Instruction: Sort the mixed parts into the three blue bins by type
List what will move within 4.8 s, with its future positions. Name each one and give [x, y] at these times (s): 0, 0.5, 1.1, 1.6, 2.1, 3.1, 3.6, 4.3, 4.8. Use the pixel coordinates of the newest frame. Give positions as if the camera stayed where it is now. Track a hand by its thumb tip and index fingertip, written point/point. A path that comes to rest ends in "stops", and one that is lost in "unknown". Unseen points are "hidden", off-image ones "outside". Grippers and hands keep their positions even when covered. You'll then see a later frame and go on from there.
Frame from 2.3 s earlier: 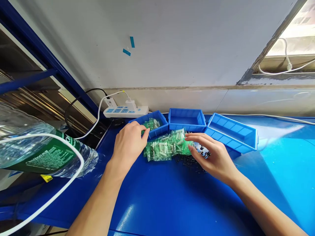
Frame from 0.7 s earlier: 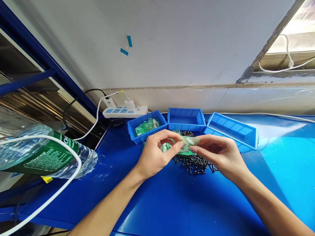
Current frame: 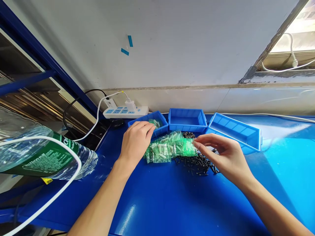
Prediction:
small clear bag of green parts: [188, 147] [188, 147] [197, 138] [189, 144] [151, 125] hidden hidden hidden hidden
small clear bag of green parts: hidden hidden [185, 147] [185, 147] [185, 147] [185, 149] [184, 144] [190, 145] [152, 125]
left hand: [151, 126]/[154, 128] [166, 134]/[166, 123] [177, 139]/[180, 133] [189, 149]/[186, 147] [146, 126]/[154, 126] [162, 130]/[161, 124] [170, 135]/[172, 134] [190, 148]/[187, 141] [148, 126]/[156, 127]
right hand: [193, 143]/[193, 145] [186, 154]/[178, 145] [202, 140]/[196, 141] [190, 150]/[193, 145] [192, 144]/[190, 142] [189, 154]/[183, 148] [195, 147]/[185, 146] [193, 147]/[195, 142] [196, 141]/[195, 140]

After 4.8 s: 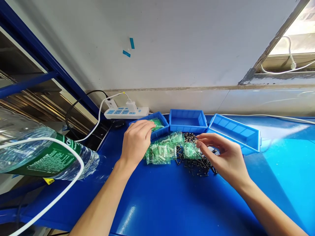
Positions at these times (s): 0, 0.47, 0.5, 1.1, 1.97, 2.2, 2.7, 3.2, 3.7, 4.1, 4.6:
small clear bag of green parts: [192, 151] [192, 151] [192, 151] [194, 139] [148, 126] hidden hidden hidden hidden hidden hidden
small clear bag of green parts: hidden hidden hidden hidden [162, 154] [162, 154] [162, 154] [168, 151] [174, 151] [177, 146] [181, 145]
left hand: [149, 127]/[157, 128] [162, 133]/[160, 125] [163, 133]/[161, 124] [179, 144]/[186, 137] [146, 123]/[153, 121] [139, 130]/[145, 130] [162, 132]/[166, 132] [173, 153]/[176, 136] [165, 157]/[177, 143] [176, 146]/[184, 131] [185, 150]/[185, 130]
right hand: [197, 142]/[195, 140] [195, 160]/[183, 153] [195, 160]/[183, 153] [203, 142]/[194, 142] [193, 144]/[191, 143] [194, 141]/[193, 141] [196, 140]/[193, 141] [197, 139]/[194, 140] [196, 140]/[194, 140] [198, 138]/[195, 139] [191, 149]/[189, 140]

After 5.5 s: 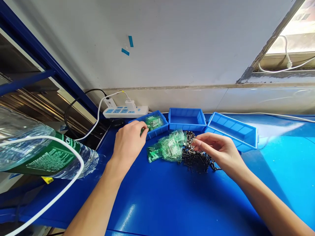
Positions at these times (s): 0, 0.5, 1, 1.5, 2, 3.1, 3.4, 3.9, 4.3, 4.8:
small clear bag of green parts: [155, 153] [155, 153] [159, 149] [156, 153] [157, 140] [143, 128] stops
left hand: [144, 129]/[147, 130] [140, 130]/[145, 130] [168, 155]/[163, 141] [155, 155]/[164, 138] [148, 139]/[158, 134] [142, 125]/[148, 127] [144, 129]/[142, 128] [170, 150]/[174, 140] [161, 152]/[171, 140] [167, 157]/[169, 143]

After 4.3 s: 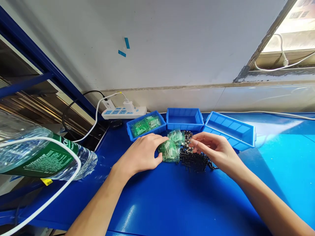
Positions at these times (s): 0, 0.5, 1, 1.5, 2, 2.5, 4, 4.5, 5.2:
small clear bag of green parts: [169, 149] [168, 148] [174, 141] [182, 145] [185, 143] [144, 129] [142, 125] [140, 126] [140, 126]
small clear bag of green parts: hidden hidden [170, 155] [170, 155] [170, 155] [170, 155] [170, 155] [170, 150] [184, 143]
left hand: [159, 152]/[169, 140] [165, 157]/[167, 143] [167, 141]/[167, 143] [179, 143]/[178, 144] [182, 150]/[182, 142] [142, 129]/[146, 131] [141, 127]/[141, 132] [172, 158]/[172, 142] [178, 146]/[178, 139]
right hand: [188, 142]/[189, 145] [187, 141]/[188, 146] [186, 142]/[187, 143] [186, 149]/[183, 147] [185, 150]/[187, 152] [188, 141]/[187, 143] [188, 140]/[186, 145] [188, 140]/[186, 144] [183, 149]/[185, 150]

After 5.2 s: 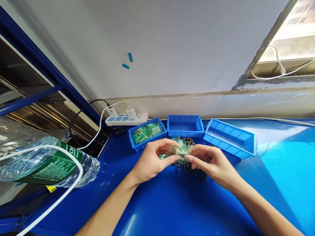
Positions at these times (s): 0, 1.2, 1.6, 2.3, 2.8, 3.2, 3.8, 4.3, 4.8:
small clear bag of green parts: [183, 151] [140, 134] [140, 134] hidden hidden hidden hidden hidden hidden
small clear bag of green parts: hidden [164, 154] [178, 152] [159, 133] [154, 129] stops
small clear bag of green parts: [175, 145] [175, 145] [175, 145] [175, 145] [175, 145] [175, 145] [175, 145] [175, 144] [182, 147]
left hand: [178, 154]/[177, 147] [157, 155]/[163, 155] [174, 151]/[172, 142] [162, 135]/[167, 135] [152, 132]/[155, 131] [146, 133]/[150, 128] [167, 143]/[172, 138] [163, 142]/[172, 137] [179, 147]/[183, 139]
right hand: [182, 158]/[184, 158] [188, 146]/[186, 146] [181, 158]/[181, 149] [184, 153]/[184, 152] [186, 151]/[184, 151] [186, 150]/[185, 151] [187, 149]/[186, 149] [188, 148]/[186, 149] [184, 155]/[183, 149]

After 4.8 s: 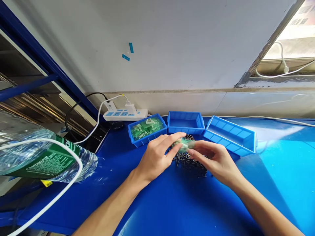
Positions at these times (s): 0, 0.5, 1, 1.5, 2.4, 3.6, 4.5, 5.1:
small clear bag of green parts: [185, 144] [147, 128] [145, 130] [140, 130] stops
small clear bag of green parts: hidden [179, 142] [179, 142] [177, 144] [187, 142] [152, 124] stops
left hand: [181, 144]/[186, 135] [144, 128]/[151, 126] [148, 129]/[143, 130] [167, 140]/[167, 145] [186, 150]/[181, 142] [167, 152]/[167, 152] [172, 145]/[173, 144] [173, 147]/[177, 141]
right hand: [187, 151]/[184, 145] [191, 145]/[186, 143] [190, 146]/[186, 144] [184, 149]/[171, 139] [192, 149]/[200, 145] [192, 134]/[194, 139] [182, 149]/[179, 147] [185, 141]/[182, 139]

